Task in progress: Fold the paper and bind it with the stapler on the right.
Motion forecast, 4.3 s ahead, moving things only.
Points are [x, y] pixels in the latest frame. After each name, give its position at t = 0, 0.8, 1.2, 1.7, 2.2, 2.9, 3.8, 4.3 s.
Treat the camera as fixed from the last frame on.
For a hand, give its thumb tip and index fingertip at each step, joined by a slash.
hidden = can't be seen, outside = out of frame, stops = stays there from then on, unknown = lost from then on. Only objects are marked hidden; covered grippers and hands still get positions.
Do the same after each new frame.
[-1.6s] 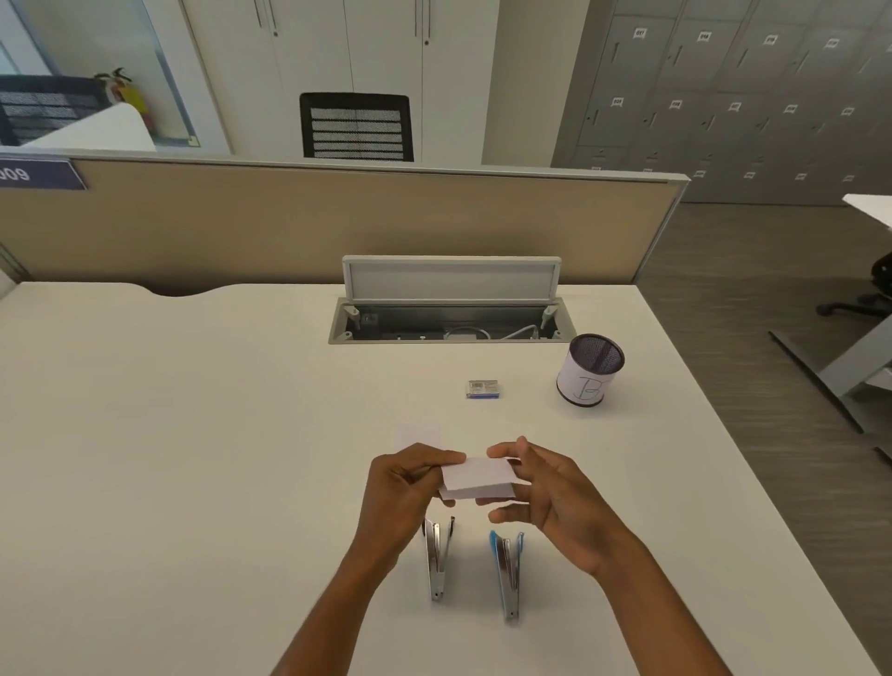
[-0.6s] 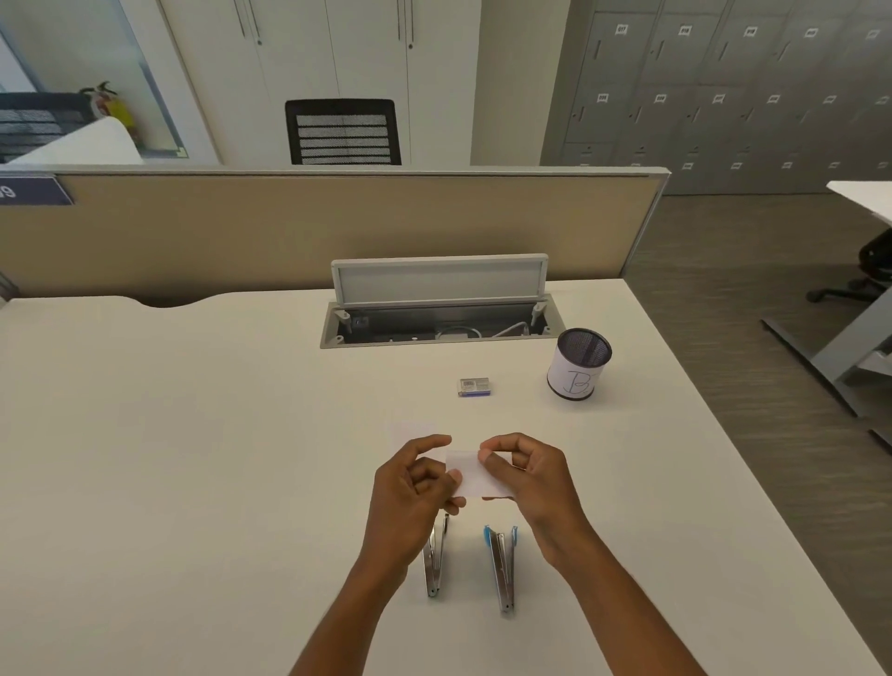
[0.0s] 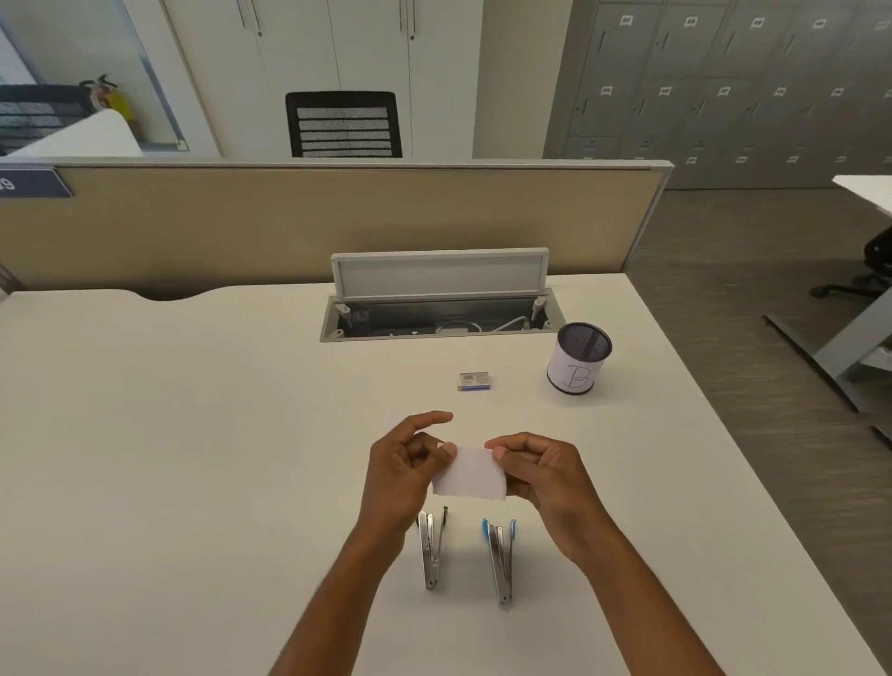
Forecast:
folded white paper slip: [470, 473] [481, 476] [462, 463] [447, 480] [472, 483] [488, 494] [482, 485] [462, 469]
blue-tipped metal stapler: [500, 560] [500, 560] [500, 560] [506, 530] [516, 516] [522, 513] [511, 499] [523, 524]
left hand: [451, 445]/[453, 416] [445, 442]/[446, 437] [444, 455]/[449, 472] [432, 465]/[439, 475] [463, 461]/[469, 472] [488, 457]/[492, 454] [479, 451]/[487, 457] [452, 451]/[458, 460]
right hand: [494, 453]/[484, 450] [491, 453]/[491, 470] [502, 445]/[504, 478] [498, 533]/[514, 553] [522, 473]/[497, 521] [509, 468]/[501, 521] [498, 464]/[514, 512] [511, 509]/[505, 520]

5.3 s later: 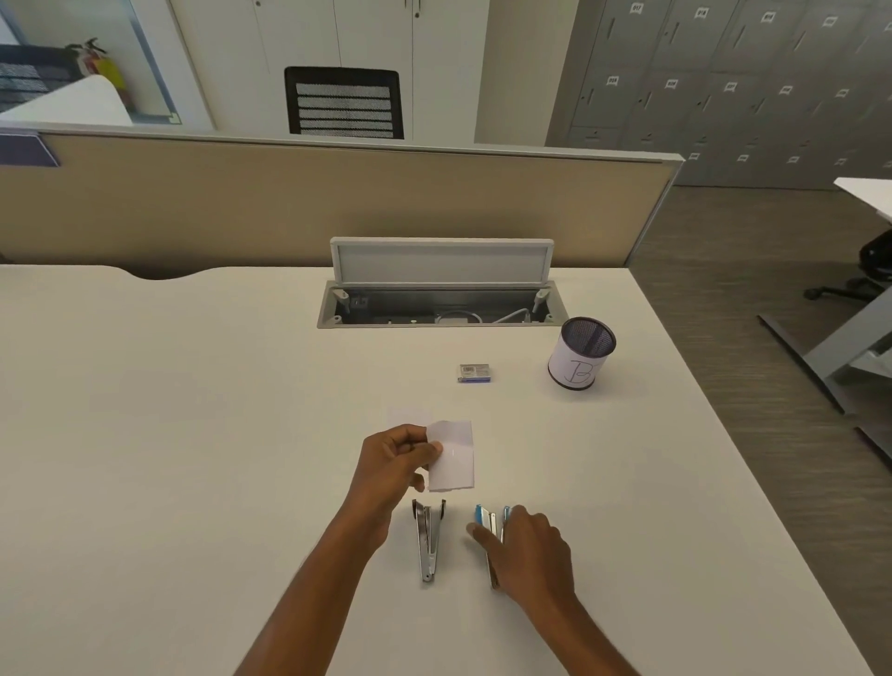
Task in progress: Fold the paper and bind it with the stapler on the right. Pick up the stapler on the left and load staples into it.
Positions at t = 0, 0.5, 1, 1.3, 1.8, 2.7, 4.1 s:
folded white paper slip: [450, 456] [472, 438] [468, 382] [461, 379] [463, 388] [515, 366] [588, 344]
left hand: [434, 450]/[442, 444] [456, 419]/[467, 410] [441, 380]/[445, 378] [434, 382]/[435, 366] [428, 391]/[434, 377] [420, 413]/[433, 408] [362, 483]/[368, 466]
right hand: [475, 518]/[509, 532] [472, 442]/[453, 455] [488, 371]/[481, 363] [483, 377]/[478, 364] [484, 378]/[477, 367] [535, 364]/[532, 352] [495, 494]/[510, 495]

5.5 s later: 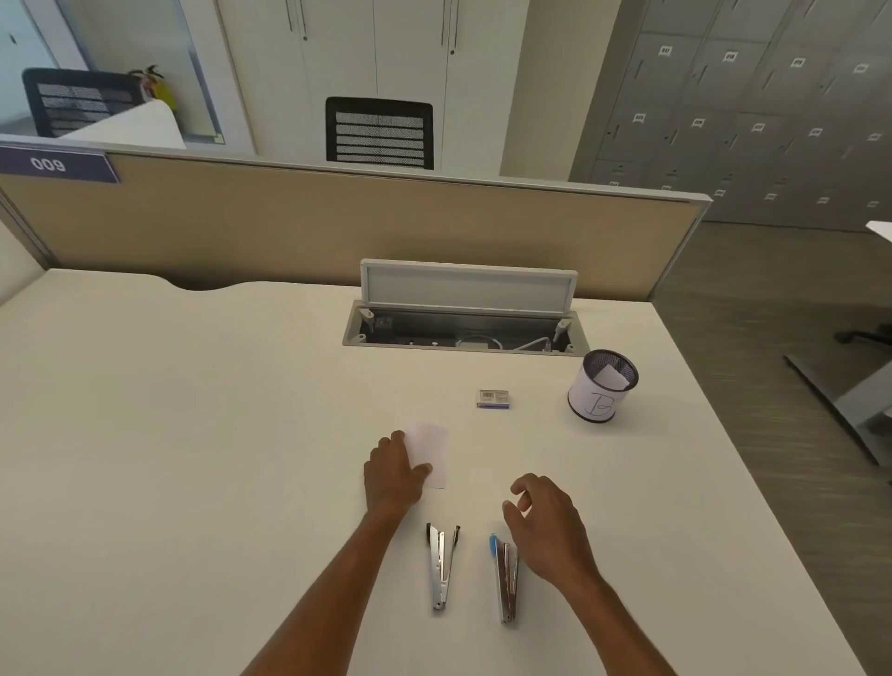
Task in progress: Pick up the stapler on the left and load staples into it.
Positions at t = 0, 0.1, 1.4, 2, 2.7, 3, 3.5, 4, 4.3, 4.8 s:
black-tipped metal stapler: [440, 567] [440, 567] [449, 540] [455, 570] [462, 563] [470, 547] [491, 504] [461, 582] [452, 578] [454, 590]
left hand: [427, 463]/[401, 441] [427, 463]/[401, 440] [438, 516]/[438, 531] [452, 523]/[461, 527] [454, 525]/[464, 528] [464, 502]/[469, 511] [427, 524]/[429, 509] [480, 515]/[510, 548] [452, 519]/[491, 535] [447, 519]/[480, 564]
right hand: [508, 497]/[512, 491] [509, 497]/[512, 491] [422, 549]/[456, 553] [447, 529]/[453, 539] [448, 528]/[459, 533] [458, 505]/[468, 521] [533, 461]/[522, 450] [480, 466]/[472, 451] [471, 466]/[468, 454] [464, 494]/[450, 486]

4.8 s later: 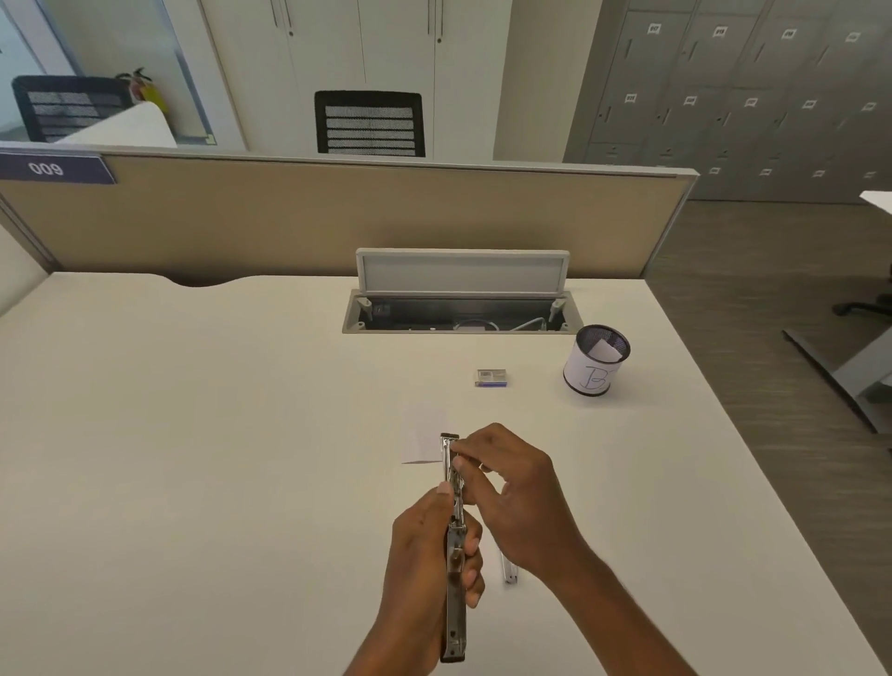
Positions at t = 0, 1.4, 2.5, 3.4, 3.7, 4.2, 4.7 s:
black-tipped metal stapler: [454, 544] [461, 526] [494, 487] [424, 535] [421, 532] [473, 484] [429, 527]
left hand: [446, 481]/[478, 519] [463, 473]/[496, 486] [465, 521]/[484, 471] [439, 488]/[451, 524] [433, 484]/[449, 517] [458, 505]/[465, 476] [434, 482]/[451, 512]
right hand: [461, 457]/[447, 450] [476, 433]/[476, 420] [516, 473]/[457, 486] [502, 475]/[449, 499] [496, 470]/[448, 497] [506, 462]/[443, 477] [466, 478]/[443, 481]

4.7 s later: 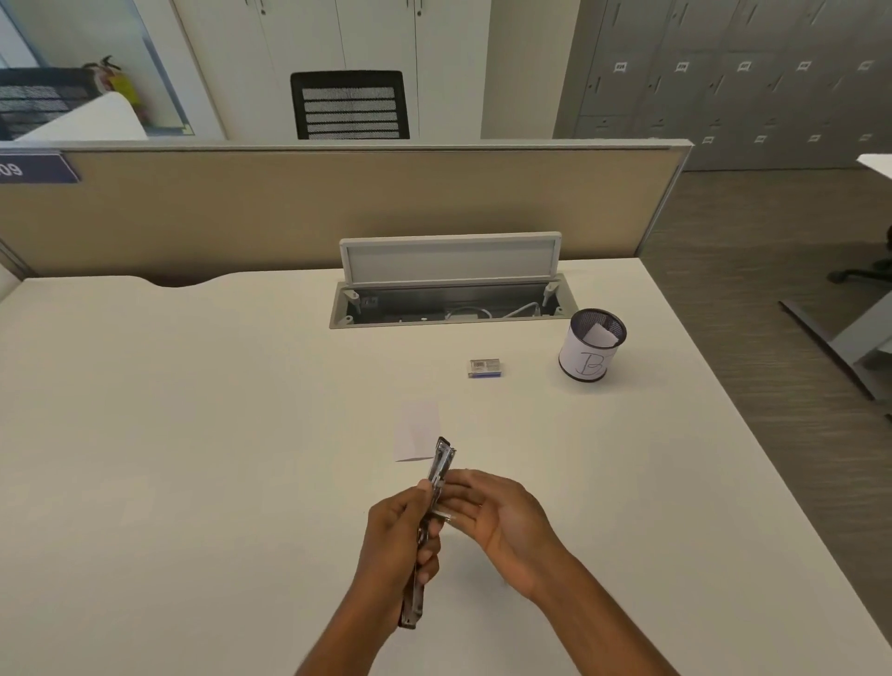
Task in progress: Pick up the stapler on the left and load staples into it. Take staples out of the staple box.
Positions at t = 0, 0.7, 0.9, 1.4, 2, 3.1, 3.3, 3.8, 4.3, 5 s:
black-tipped metal stapler: [424, 530] [429, 529] [429, 529] [420, 529] [398, 538] [417, 533] [425, 543] [433, 560] [428, 567] [427, 567]
left hand: [426, 483]/[446, 513] [429, 479]/[451, 509] [431, 480]/[454, 510] [417, 478]/[449, 490] [392, 492]/[425, 499] [404, 488]/[446, 493] [419, 499]/[455, 509] [393, 520]/[413, 539] [370, 510]/[379, 495] [464, 372]/[458, 371]
right hand: [460, 477]/[436, 481] [437, 487]/[436, 482] [437, 482]/[435, 483] [467, 468]/[464, 471] [486, 527]/[477, 533] [421, 517]/[429, 462] [424, 525]/[413, 500] [438, 535]/[430, 546] [424, 540]/[424, 543] [502, 379]/[505, 370]

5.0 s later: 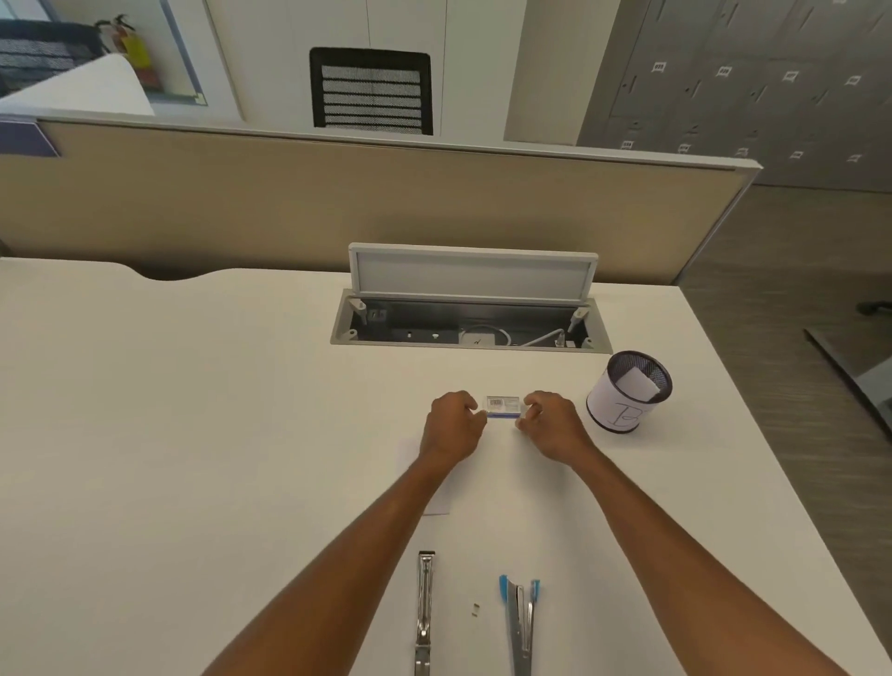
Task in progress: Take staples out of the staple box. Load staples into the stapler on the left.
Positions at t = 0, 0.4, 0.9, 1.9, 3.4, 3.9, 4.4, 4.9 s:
strip of staples: hidden hidden hidden hidden hidden [447, 634] [445, 605] [430, 592]
left hand: [480, 412]/[473, 408] [501, 400]/[478, 386] [501, 401]/[484, 389] [499, 400]/[487, 393] [483, 563]/[486, 572] [445, 629]/[459, 629] [402, 650]/[380, 669] [437, 658]/outside
right hand: [522, 422]/[526, 410] [528, 419]/[520, 418] [531, 406]/[529, 399] [521, 405]/[535, 409] [471, 572]/[466, 575] [438, 642]/[449, 652] [449, 615]/[449, 621] [445, 605]/[450, 612]

